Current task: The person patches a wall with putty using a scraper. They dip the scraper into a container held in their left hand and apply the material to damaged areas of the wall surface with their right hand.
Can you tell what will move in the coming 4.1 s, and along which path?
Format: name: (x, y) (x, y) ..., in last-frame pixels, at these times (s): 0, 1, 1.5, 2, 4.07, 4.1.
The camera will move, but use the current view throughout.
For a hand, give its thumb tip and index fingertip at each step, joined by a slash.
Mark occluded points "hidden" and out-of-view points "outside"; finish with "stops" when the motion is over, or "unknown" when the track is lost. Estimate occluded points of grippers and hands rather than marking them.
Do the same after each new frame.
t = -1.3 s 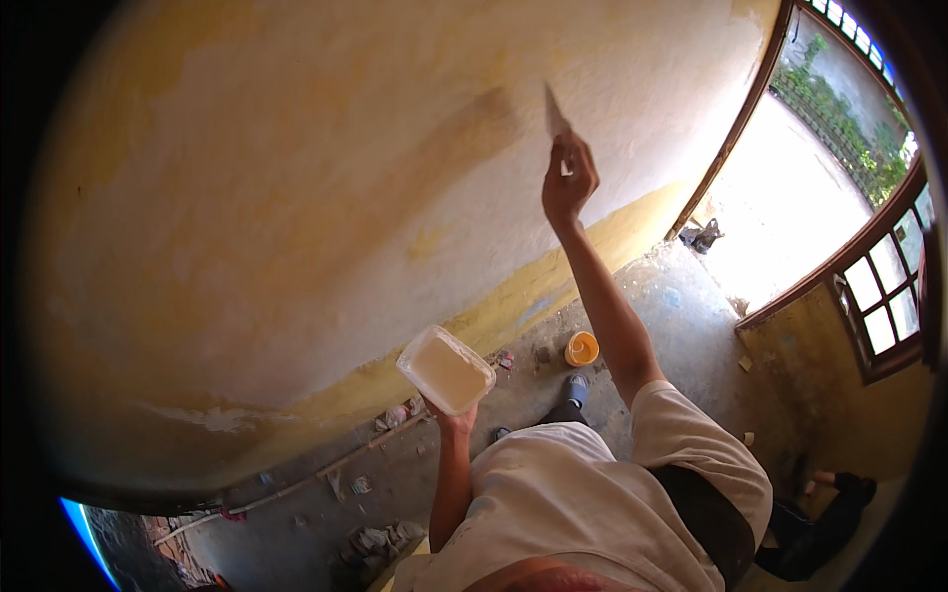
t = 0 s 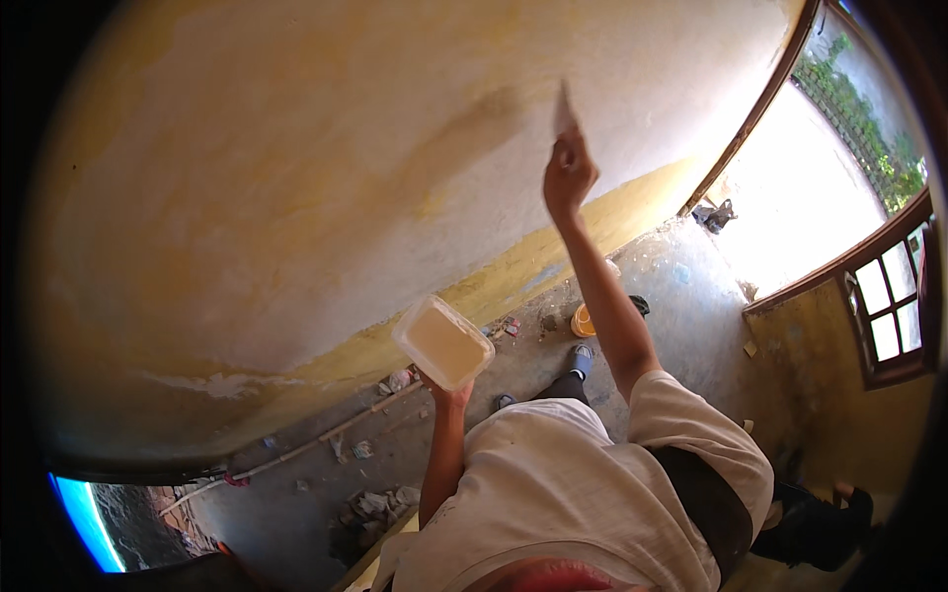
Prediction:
rectangular plastic putty container: (443, 342) (446, 329) (447, 336) (436, 340) (467, 331) (469, 329)
flat red putty scraper: (564, 114) (585, 104) (568, 140) (379, 103) (549, 263) (550, 263)
left hand: (419, 351)/(433, 328) (421, 336)/(439, 315) (420, 343)/(437, 323) (413, 348)/(431, 325) (441, 335)/(458, 317) (445, 333)/(461, 315)
right hand: (561, 147)/(570, 123) (576, 108)/(597, 88) (568, 161)/(576, 143) (378, 158)/(375, 108) (569, 264)/(574, 242) (571, 268)/(577, 243)

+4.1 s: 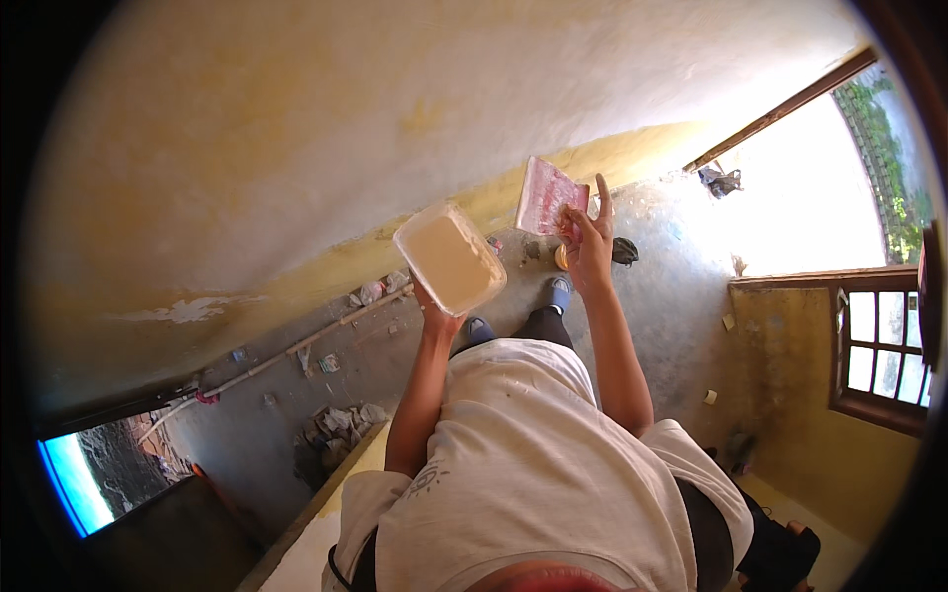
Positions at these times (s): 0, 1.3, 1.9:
rectangular plastic putty container: (449, 259) (596, 204) (626, 200)
flat red putty scraper: (551, 200) (647, 188) (658, 170)
left hand: (421, 262)/(441, 243) (567, 184)/(596, 176) (596, 182)/(617, 175)
right hand: (574, 210)/(586, 183) (669, 195)/(668, 176) (685, 184)/(679, 180)

